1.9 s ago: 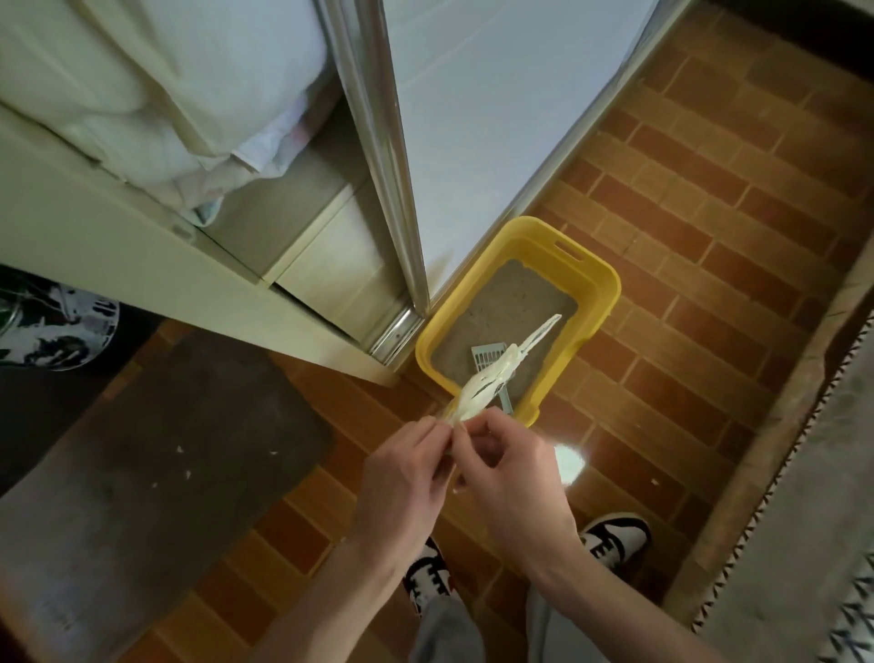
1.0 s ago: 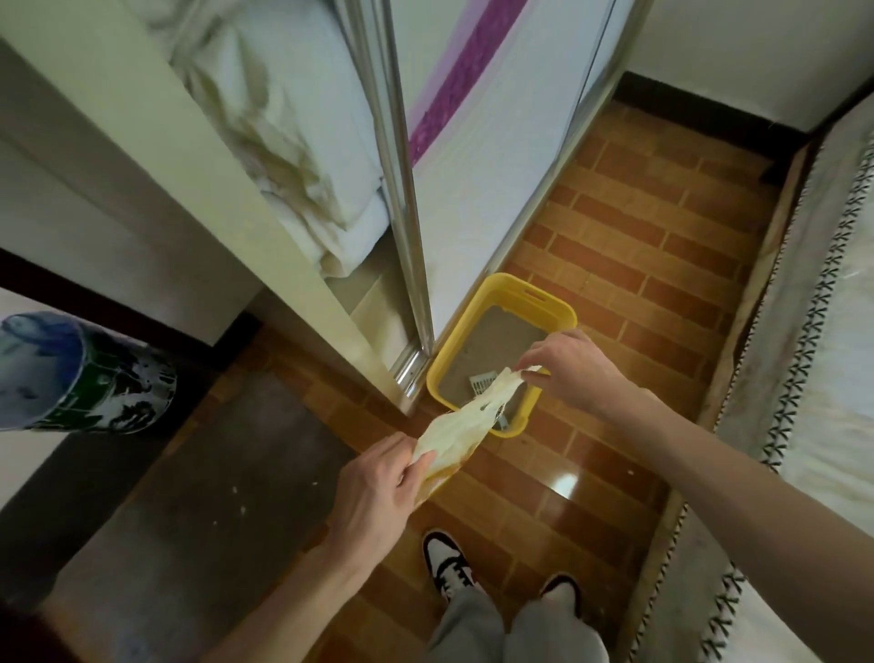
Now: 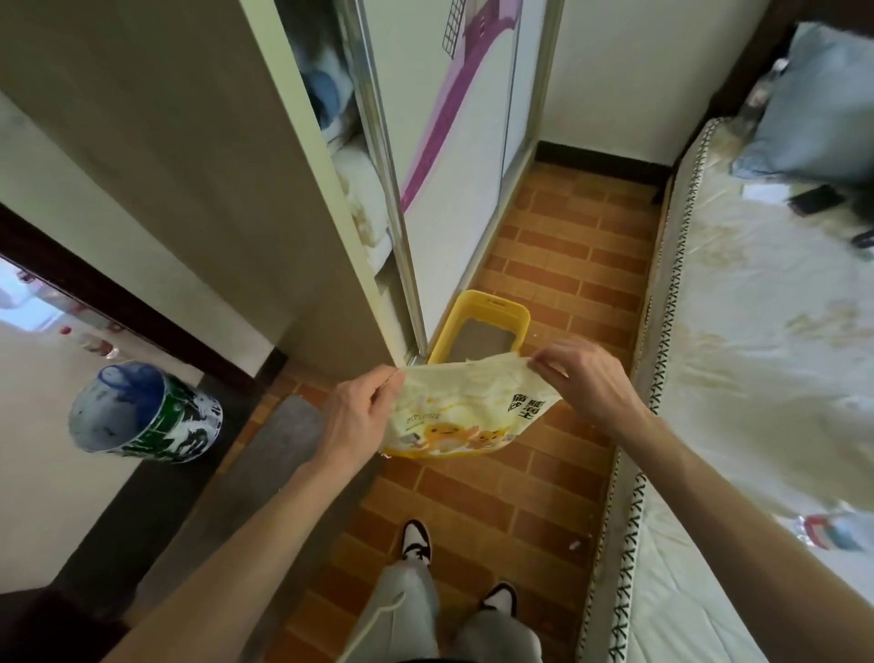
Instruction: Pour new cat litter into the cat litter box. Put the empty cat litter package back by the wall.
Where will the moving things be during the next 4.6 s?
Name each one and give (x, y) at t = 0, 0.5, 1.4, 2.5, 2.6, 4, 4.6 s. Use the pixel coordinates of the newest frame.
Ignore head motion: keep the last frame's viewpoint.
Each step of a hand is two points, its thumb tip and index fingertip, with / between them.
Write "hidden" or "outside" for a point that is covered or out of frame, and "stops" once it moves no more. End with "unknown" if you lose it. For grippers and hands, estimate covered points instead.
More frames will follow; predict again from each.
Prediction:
pale yellow cat litter bag: (462, 407) (452, 436) (524, 636) outside outside outside outside
left hand: (398, 373)/(401, 387) (395, 369)/(394, 386) (523, 492)/(525, 497) outside outside outside outside
right hand: (530, 365)/(533, 365) (570, 435)/(576, 438) outside outside outside outside outside

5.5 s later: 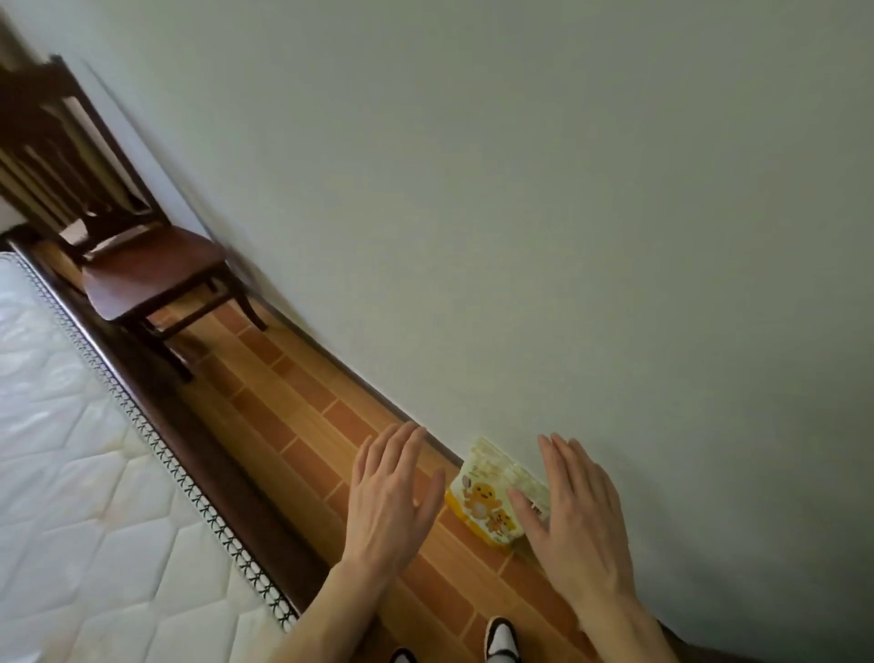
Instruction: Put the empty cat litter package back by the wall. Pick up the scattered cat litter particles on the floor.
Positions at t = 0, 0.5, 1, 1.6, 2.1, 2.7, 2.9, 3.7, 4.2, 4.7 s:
left hand: (441, 468)/(424, 430) (304, 550)/(249, 518) outside unknown
right hand: (516, 483)/(542, 436) (365, 517)/(379, 446) outside unknown

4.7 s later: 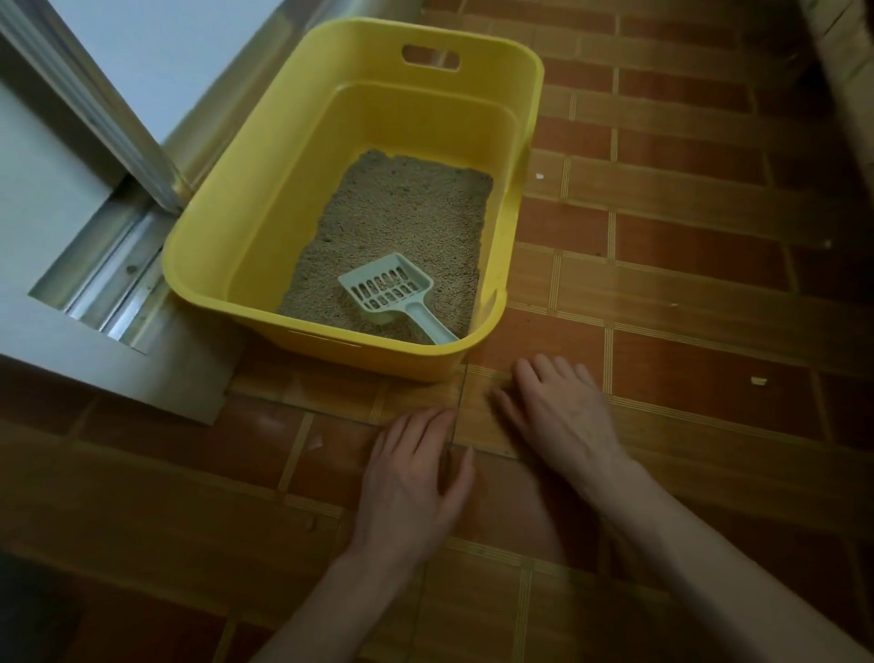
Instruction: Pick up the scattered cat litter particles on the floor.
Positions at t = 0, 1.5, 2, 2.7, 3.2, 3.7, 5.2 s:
small grey cat litter particles: hidden hidden hidden (259, 552) (340, 509) (354, 485) hidden
left hand: (466, 449)/(455, 411) (390, 481)/(434, 490) (246, 524)/(262, 528) (224, 506)/(271, 470) (321, 454)/(367, 437) (337, 438)/(382, 420) (411, 436)/(461, 426)
right hand: (502, 387)/(525, 386) (438, 454)/(445, 462) (315, 523)/(342, 502) (294, 507)/(311, 511) (422, 437)/(432, 445) (456, 469)/(484, 457) (445, 458)/(456, 467)

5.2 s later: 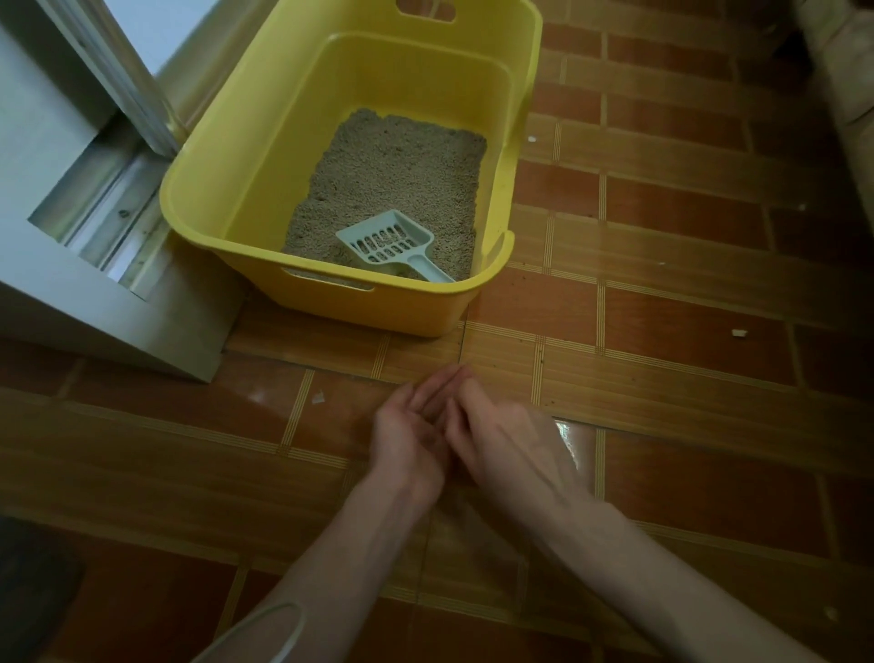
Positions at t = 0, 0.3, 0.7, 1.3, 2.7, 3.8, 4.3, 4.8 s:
small grey cat litter particles: hidden hidden (460, 408) (469, 409) (445, 405) (444, 387) (479, 366) (486, 372)
left hand: (414, 388)/(464, 376) (438, 383)/(486, 376) (453, 365)/(502, 359) (456, 372)/(502, 364) (439, 361)/(488, 360) (440, 341)/(484, 343) (476, 326)/(523, 327) (485, 332)/(529, 333)
right hand: (453, 401)/(463, 410) (475, 395)/(486, 407) (536, 352)/(560, 358) (509, 372)/(522, 386) (557, 366)/(563, 378) (528, 302)/(537, 316) (529, 249)/(529, 257) (537, 270)/(531, 270)

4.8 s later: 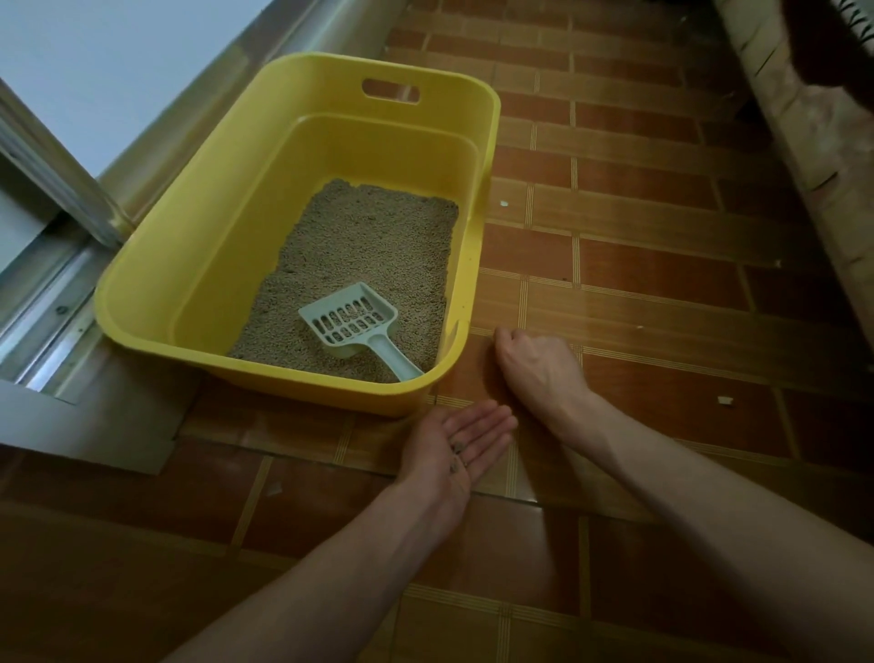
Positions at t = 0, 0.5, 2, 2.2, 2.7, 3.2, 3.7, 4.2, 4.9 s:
small grey cat litter particles: (455, 457) (453, 461) (418, 507) (271, 580) hidden hidden hidden hidden hidden
left hand: (454, 411)/(499, 413) (451, 414)/(499, 417) (401, 435)/(470, 421) (224, 412)/(383, 348) unknown
right hand: (510, 339)/(505, 338) (529, 356)/(533, 368) (585, 352)/(588, 375) (688, 279)/(709, 323) unknown

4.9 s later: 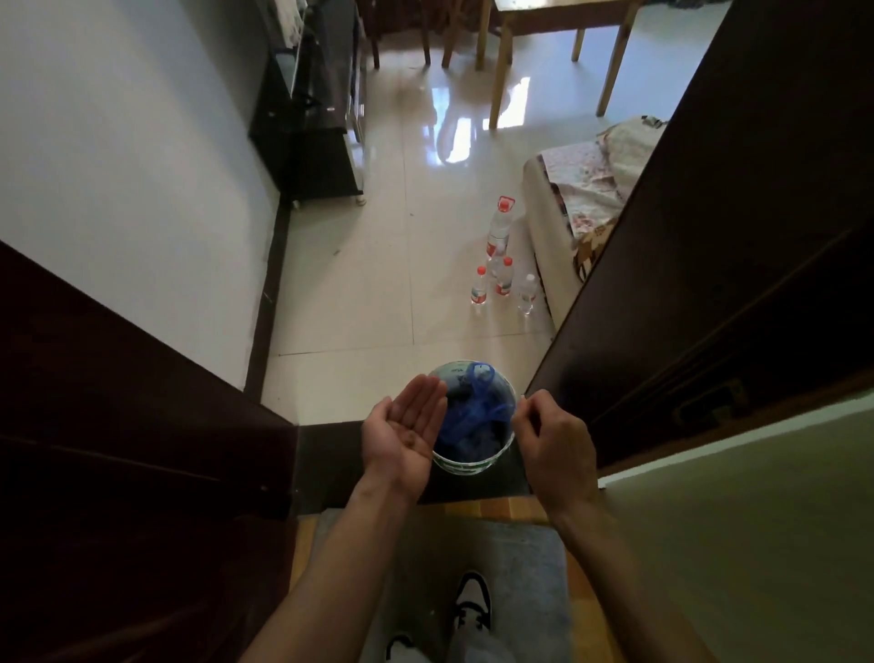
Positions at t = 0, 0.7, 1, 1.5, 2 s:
left hand: (394, 401)/(430, 385) (411, 367)/(435, 367) (415, 376)/(434, 377) (439, 379)/(445, 372) (457, 387)/(454, 369)
right hand: (517, 404)/(522, 424) (493, 383)/(498, 395) (486, 388)/(491, 399) (485, 389)/(490, 399) (483, 398)/(490, 390)

